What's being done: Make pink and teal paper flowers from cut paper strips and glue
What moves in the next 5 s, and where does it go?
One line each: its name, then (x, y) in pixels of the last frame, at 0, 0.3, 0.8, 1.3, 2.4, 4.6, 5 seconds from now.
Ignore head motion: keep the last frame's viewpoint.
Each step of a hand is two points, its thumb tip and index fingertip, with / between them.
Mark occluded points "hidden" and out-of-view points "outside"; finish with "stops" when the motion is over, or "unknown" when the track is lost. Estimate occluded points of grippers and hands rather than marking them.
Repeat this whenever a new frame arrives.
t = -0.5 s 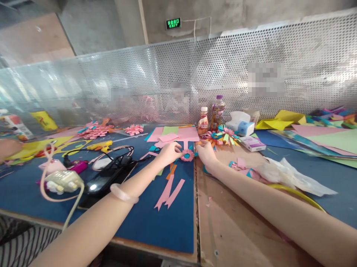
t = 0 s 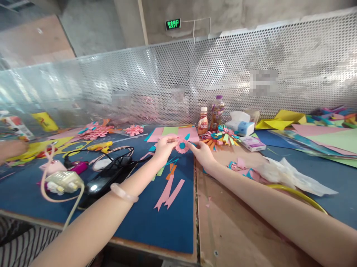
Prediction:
pink and teal paper flower: (182, 145) (183, 144) (180, 142) (174, 148) (173, 150) (188, 156) (188, 156)
yellow hot glue gun: (102, 147) (102, 147) (102, 147) (102, 147) (102, 147) hidden (97, 128)
left hand: (180, 142)/(181, 139) (180, 142)/(180, 137) (173, 135)/(177, 137) (169, 132)/(175, 141) (169, 132)/(173, 142) unknown
right hand: (189, 142)/(189, 146) (187, 145)/(188, 149) (187, 145)/(187, 147) (180, 153)/(178, 153) (179, 153)/(178, 151) (192, 145)/(192, 145) (193, 146)/(193, 143)

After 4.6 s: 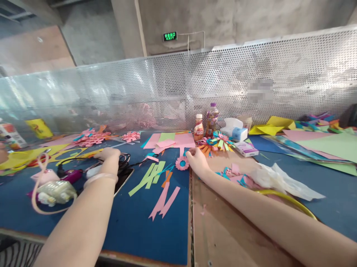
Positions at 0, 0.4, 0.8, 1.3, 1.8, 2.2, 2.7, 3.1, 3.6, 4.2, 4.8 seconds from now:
yellow hot glue gun: hidden (94, 136) (132, 102) (183, 112) (185, 137) (189, 136) (171, 136) (174, 126) (183, 122) (164, 139) (166, 144)
light green paper strip: (139, 186) (139, 186) (139, 186) (139, 186) (139, 186) (139, 186) (139, 186) (139, 186) hidden hidden (142, 197)
right hand: (188, 152)/(188, 152) (189, 152)/(189, 150) (183, 153)/(179, 149) (193, 142)/(187, 136) (192, 138)/(188, 143) (188, 143)/(189, 145) (180, 149)/(180, 156) (181, 143)/(187, 149) (189, 138)/(193, 141) (175, 158)/(171, 156) (174, 163)/(176, 164)

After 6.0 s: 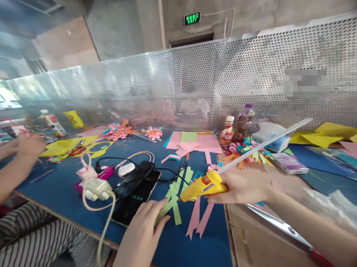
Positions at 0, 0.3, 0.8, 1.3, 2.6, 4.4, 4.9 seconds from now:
yellow hot glue gun: (204, 186) (209, 173) (223, 153) (223, 155) (196, 205) hidden (190, 223)
light green paper strip: (166, 208) (171, 203) (177, 202) (178, 204) (164, 202) (164, 203) (164, 206)
left hand: (165, 213)/(168, 201) (168, 206)/(171, 202) (182, 208)/(181, 200) (181, 204)/(179, 205) (167, 192)/(164, 193) (167, 193)/(165, 194) (165, 194)/(164, 196)
right hand: (211, 203)/(202, 197) (214, 187)/(207, 186) (221, 164)/(223, 169) (221, 166)/(218, 168) (202, 220)/(195, 211) unknown

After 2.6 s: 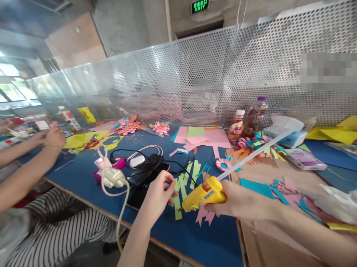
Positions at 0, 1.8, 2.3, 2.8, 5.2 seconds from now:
yellow hot glue gun: (205, 194) hidden (199, 210) (190, 210) (138, 143)
light green paper strip: (173, 191) (173, 192) (173, 194) (174, 194) (166, 182)
left hand: (176, 182)/(174, 182) (176, 182)/(174, 183) (175, 183)/(174, 185) (175, 184)/(174, 185) (161, 175)/(161, 173)

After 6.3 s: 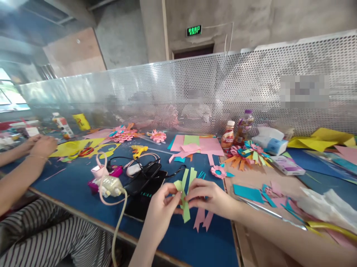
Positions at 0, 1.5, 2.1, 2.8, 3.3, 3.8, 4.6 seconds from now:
left hand: (181, 191)/(183, 190) (180, 194)/(185, 188) (182, 195)/(185, 188) (183, 195)/(186, 191) (185, 197)/(187, 191) (189, 201)/(190, 191) (190, 205)/(191, 194)
right hand: (189, 206)/(185, 203) (186, 200)/(188, 203) (185, 199)/(188, 203) (186, 200)/(188, 200) (189, 194)/(188, 188) (190, 194)/(190, 194) (195, 192)/(192, 191)

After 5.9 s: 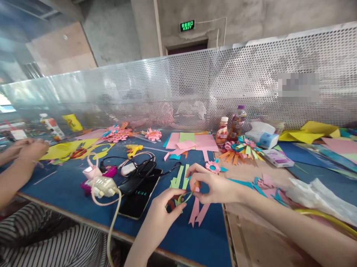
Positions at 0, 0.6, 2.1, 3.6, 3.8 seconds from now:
light green paper strip: (184, 199) (183, 200) (183, 198) (196, 215) (196, 216)
left hand: (184, 202)/(187, 194) (184, 202)/(187, 195) (185, 202)/(185, 195) (198, 221)/(199, 214) (198, 222)/(199, 216)
right hand: (200, 195)/(195, 194) (200, 197)/(195, 196) (208, 171)/(195, 164) (210, 214)/(208, 210) (210, 215)/(209, 211)

